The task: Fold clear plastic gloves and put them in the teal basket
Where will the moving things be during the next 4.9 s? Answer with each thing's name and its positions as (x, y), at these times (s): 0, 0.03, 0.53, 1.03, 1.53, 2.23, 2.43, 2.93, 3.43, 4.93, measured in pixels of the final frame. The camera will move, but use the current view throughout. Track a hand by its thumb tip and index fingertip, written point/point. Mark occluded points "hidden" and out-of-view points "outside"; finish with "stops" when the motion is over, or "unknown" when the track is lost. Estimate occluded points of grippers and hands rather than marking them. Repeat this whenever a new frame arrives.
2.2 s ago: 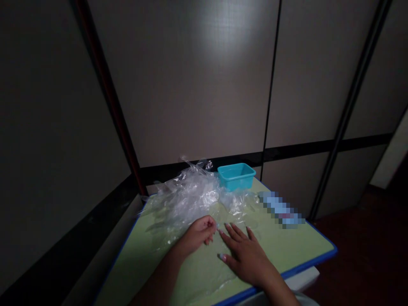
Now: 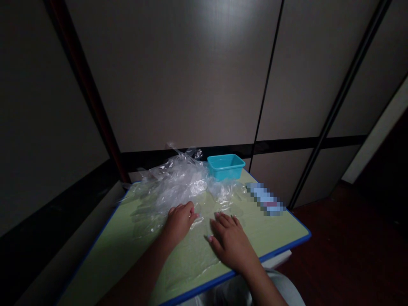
left hand: (196, 216)/(195, 215) (196, 215)/(195, 214) (199, 209)/(197, 207) (196, 205)/(195, 212) (187, 195)/(195, 204) (201, 212)/(213, 208) (198, 208)/(213, 207) (177, 194)/(200, 194) (143, 191)/(162, 190) (171, 189)/(192, 189)
right hand: (211, 238)/(210, 222) (211, 238)/(210, 222) (210, 237)/(209, 220) (213, 236)/(208, 228) (209, 244)/(205, 221) (204, 250)/(202, 229) (207, 245)/(205, 230) (206, 248)/(203, 231) (208, 248)/(204, 232) (208, 247)/(205, 226)

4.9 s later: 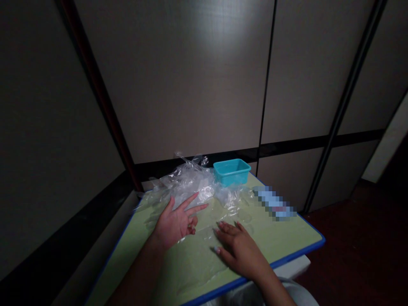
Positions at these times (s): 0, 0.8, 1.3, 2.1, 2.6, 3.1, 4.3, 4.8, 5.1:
clear plastic glove: (205, 255) (205, 255) (205, 255) (205, 255) (205, 255) (205, 255) (210, 249) (213, 247) (215, 249)
left hand: (179, 196)/(199, 195) (160, 197)/(160, 215) (161, 198)/(164, 212) (160, 198)/(171, 204) (188, 202)/(202, 208) (192, 207)/(191, 217) (209, 222)/(203, 228) (223, 260)/(227, 224) (225, 273)/(228, 228)
right hand: (217, 252)/(214, 232) (219, 251)/(215, 233) (219, 251)/(214, 233) (222, 247)/(216, 236) (221, 247)/(217, 235) (221, 247)/(217, 234) (244, 243)/(238, 227) (268, 256)/(262, 252) (265, 274)/(252, 262)

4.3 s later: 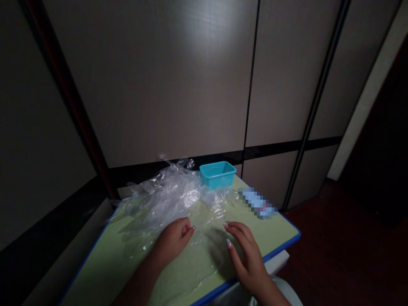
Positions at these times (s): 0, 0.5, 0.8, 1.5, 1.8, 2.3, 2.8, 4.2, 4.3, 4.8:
left hand: (196, 228)/(189, 235) (210, 266)/(214, 228) (212, 280)/(215, 232) (205, 283)/(205, 229) (202, 291)/(206, 228) (201, 277)/(203, 224) (200, 292)/(202, 228) (200, 285)/(202, 229) (201, 284)/(202, 229) (200, 289)/(202, 228)
right hand: (231, 247)/(225, 231) (254, 256)/(248, 253) (251, 274)/(238, 265) (210, 290)/(208, 250) (235, 274)/(233, 242) (213, 279)/(214, 242) (211, 283)/(216, 245) (199, 299)/(200, 255) (197, 295)/(199, 255) (231, 272)/(232, 242)

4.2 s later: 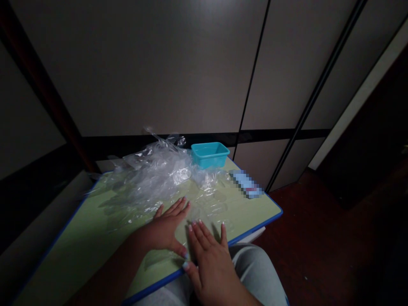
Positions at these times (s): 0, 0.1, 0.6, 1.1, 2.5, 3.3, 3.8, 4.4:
left hand: (186, 254)/(190, 206) (187, 253)/(190, 206) (185, 257)/(190, 205) (186, 257)/(190, 205) (190, 226)/(187, 194) (213, 214)/(206, 195) (210, 226)/(198, 207) (181, 264)/(169, 237)
right hand: (185, 267)/(187, 229) (182, 263)/(186, 229) (216, 243)/(219, 218) (194, 257)/(199, 224) (203, 228)/(205, 205) (195, 226)/(186, 208) (195, 224)/(186, 206) (192, 219)/(186, 204)

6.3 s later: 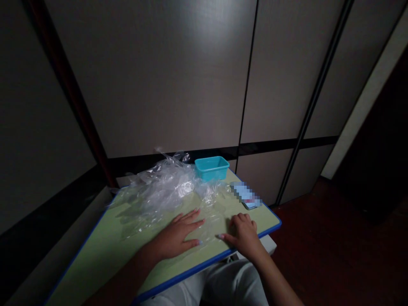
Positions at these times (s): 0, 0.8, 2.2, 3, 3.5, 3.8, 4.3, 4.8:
left hand: (197, 243)/(205, 223) (196, 256)/(206, 239) (194, 231)/(200, 220) (196, 252)/(205, 225) (195, 257)/(207, 230) (195, 243)/(204, 223) (167, 200)/(169, 203) (166, 199)/(166, 204)
right hand: (221, 237)/(231, 228) (220, 234)/(220, 224) (216, 227)/(211, 225) (213, 264)/(207, 235) (213, 271)/(204, 244) (214, 265)/(208, 231) (187, 247)/(179, 227) (176, 241)/(169, 225)

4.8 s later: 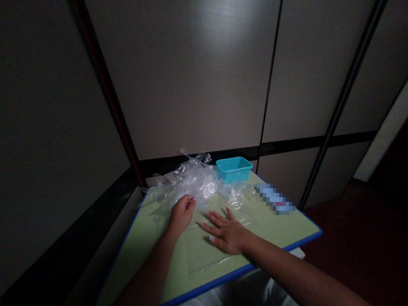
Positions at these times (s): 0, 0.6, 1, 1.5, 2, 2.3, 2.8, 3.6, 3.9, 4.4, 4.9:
left hand: (195, 197)/(194, 203) (191, 194)/(199, 199) (159, 192)/(174, 193) (169, 191)/(175, 201) (170, 190)/(175, 200) (170, 190)/(173, 202) (170, 192)/(176, 200) (173, 189)/(169, 206) (193, 198)/(184, 210) (204, 219)/(196, 220) (191, 197)/(186, 203)
right hand: (208, 240)/(199, 223) (201, 234)/(194, 217) (226, 191)/(218, 184) (226, 188)/(224, 192) (225, 193)/(227, 199) (226, 192)/(226, 196) (225, 194)/(225, 199) (222, 197)/(222, 200) (221, 209)/(222, 211) (224, 204)/(226, 205) (224, 193)/(225, 193)

